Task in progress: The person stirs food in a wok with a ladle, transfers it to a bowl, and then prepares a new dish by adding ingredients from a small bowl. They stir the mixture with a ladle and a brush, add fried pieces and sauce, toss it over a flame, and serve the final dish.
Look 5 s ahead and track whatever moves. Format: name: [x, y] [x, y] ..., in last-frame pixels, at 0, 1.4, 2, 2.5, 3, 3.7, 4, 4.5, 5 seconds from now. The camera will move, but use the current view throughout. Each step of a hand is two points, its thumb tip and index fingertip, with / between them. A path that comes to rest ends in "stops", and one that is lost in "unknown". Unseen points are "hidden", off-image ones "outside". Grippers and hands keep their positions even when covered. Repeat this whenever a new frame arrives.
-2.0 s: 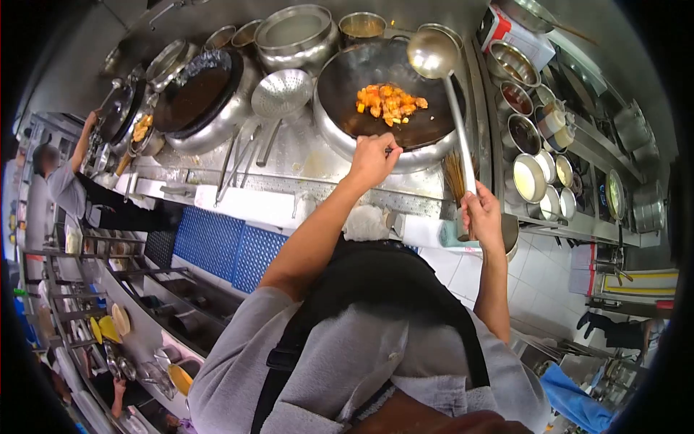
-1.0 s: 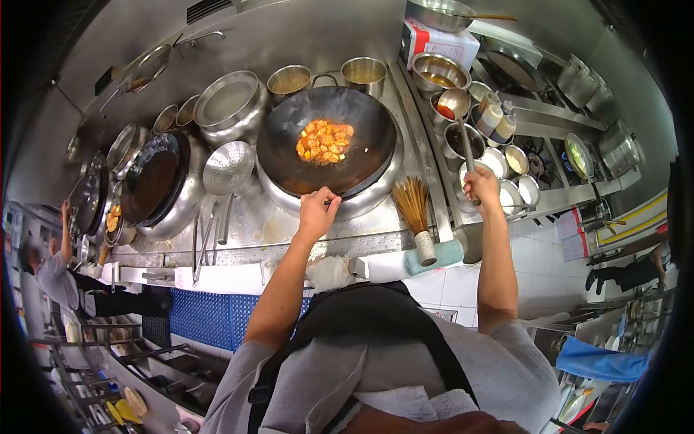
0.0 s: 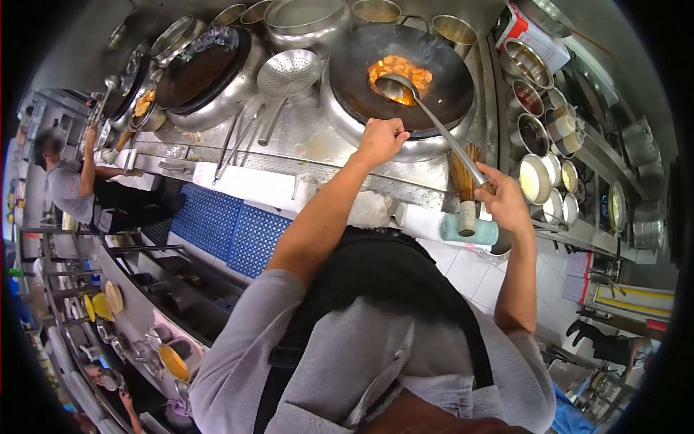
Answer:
long steel ladle: [434, 120] [449, 126] [444, 119] [414, 30] [382, 13] [332, 16] [308, 19] [321, 106] [355, 205]
left hand: [408, 136]/[401, 136] [424, 144]/[417, 146] [414, 135]/[406, 135] [403, 133]/[403, 130] [252, 215]/[252, 213] [279, 291]/[282, 294] [313, 329]/[316, 330] [312, 321]/[314, 322] [306, 288]/[309, 293]
right hand: [478, 190]/[479, 164] [512, 198]/[506, 168] [441, 205]/[448, 194] [425, 90]/[428, 100] [389, 24]/[392, 25] [330, 17]/[329, 22] [330, 14]/[325, 21] [358, 110]/[346, 117] [408, 244]/[394, 244]

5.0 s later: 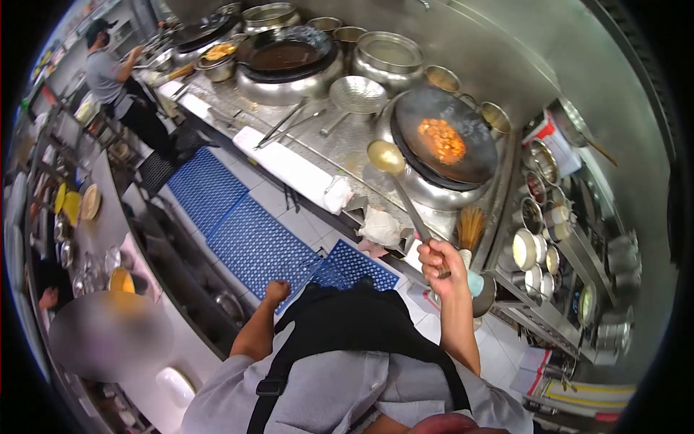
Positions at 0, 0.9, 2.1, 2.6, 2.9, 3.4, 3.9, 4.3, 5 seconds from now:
black wok: [445, 137] [445, 137] [445, 137] [445, 137] [445, 137] [445, 137] [443, 140] [442, 155] [447, 140]
long steel ladle: [404, 197] [491, 256] [524, 279] [523, 271] [525, 266] [518, 194] [479, 172] [476, 163] [475, 177]
left hand: [290, 284]/[291, 290] [315, 282]/[314, 278] [444, 257]/[445, 255] [416, 221]/[417, 221] [402, 205]/[405, 206] [418, 178]/[419, 178] [445, 173]/[441, 174] [452, 199]/[447, 199] [456, 180]/[453, 180]
right hand: [435, 241]/[423, 240] [467, 324]/[483, 308] [494, 326]/[502, 318] [503, 309]/[502, 303] [521, 300]/[514, 300] [522, 247]/[515, 239] [489, 232]/[493, 213] [496, 225]/[498, 202] [512, 244]/[510, 218]

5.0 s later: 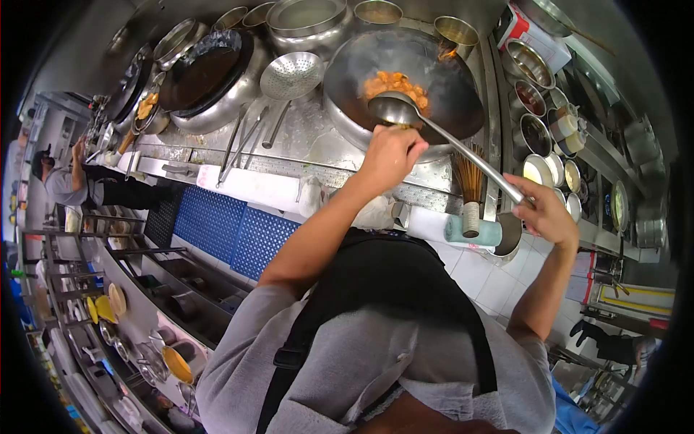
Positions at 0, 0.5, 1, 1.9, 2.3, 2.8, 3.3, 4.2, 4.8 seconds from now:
long steel ladle: [447, 136] [463, 137] [457, 130] [446, 129] [451, 129] [450, 133] [471, 134] [453, 136] [452, 123]
crumpled white cloth: [310, 195] [310, 195] [310, 195] [311, 191] [308, 186] [389, 135] [389, 151] [393, 132] [402, 142]
orange fried food pieces: [395, 89] [401, 90] [397, 87] [401, 77] [401, 77] [404, 77] [407, 89] [400, 78] [409, 85]
left hand: [423, 150]/[419, 151] [425, 141]/[421, 142] [424, 142]/[417, 145] [322, 199]/[305, 179] [307, 176]/[317, 169] [389, 119]/[391, 121] [392, 138]/[393, 140] [394, 123]/[393, 120] [403, 131]/[403, 134]
right hand: [516, 212]/[506, 176] [532, 214]/[523, 175] [516, 197]/[505, 163] [448, 208]/[454, 199] [456, 211]/[465, 192] [493, 210]/[494, 184] [527, 208]/[521, 180] [493, 208]/[494, 181] [500, 187]/[498, 163]

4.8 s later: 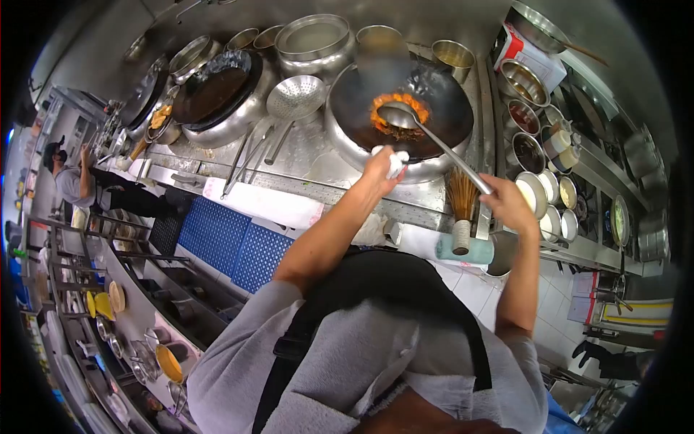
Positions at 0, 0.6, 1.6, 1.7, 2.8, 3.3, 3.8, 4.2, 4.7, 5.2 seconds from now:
black wok: [401, 107] [407, 124] [377, 144] [365, 172] [258, 388] [255, 407] [259, 401] [262, 393] stops
long steel ladle: [437, 141] [474, 120] [459, 99] [450, 101] [285, 384] [248, 417] outside outside outside outside
crumpled white cloth: [393, 162] [404, 201] [395, 242] [384, 290] [306, 421] outside outside stops
orange fried food pieces: [400, 107] [411, 92] [379, 111] [359, 112] [254, 405] [231, 432] outside outside outside outside
left hand: [392, 151]/[393, 154] [396, 184]/[399, 185] [376, 231]/[377, 223] [371, 274]/[370, 262] [298, 403]/[298, 397] [306, 419]/[302, 413] [308, 417]/[306, 408] [314, 412]/[310, 401] stops
right hand: [484, 201]/[482, 179] [476, 212]/[476, 201] [476, 203]/[471, 186] [472, 214]/[466, 195] [333, 384]/[321, 377] [295, 412]/[283, 404] outside [282, 429]/[264, 423] [280, 429]/[259, 430] [278, 429]/outside

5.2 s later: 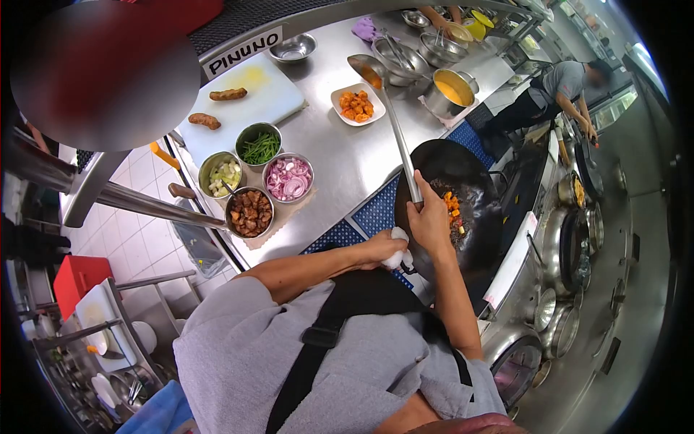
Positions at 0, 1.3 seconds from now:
long steel ladle: [394, 122] [391, 138]
right hand: [412, 201]/[419, 171] [404, 200]/[404, 184]

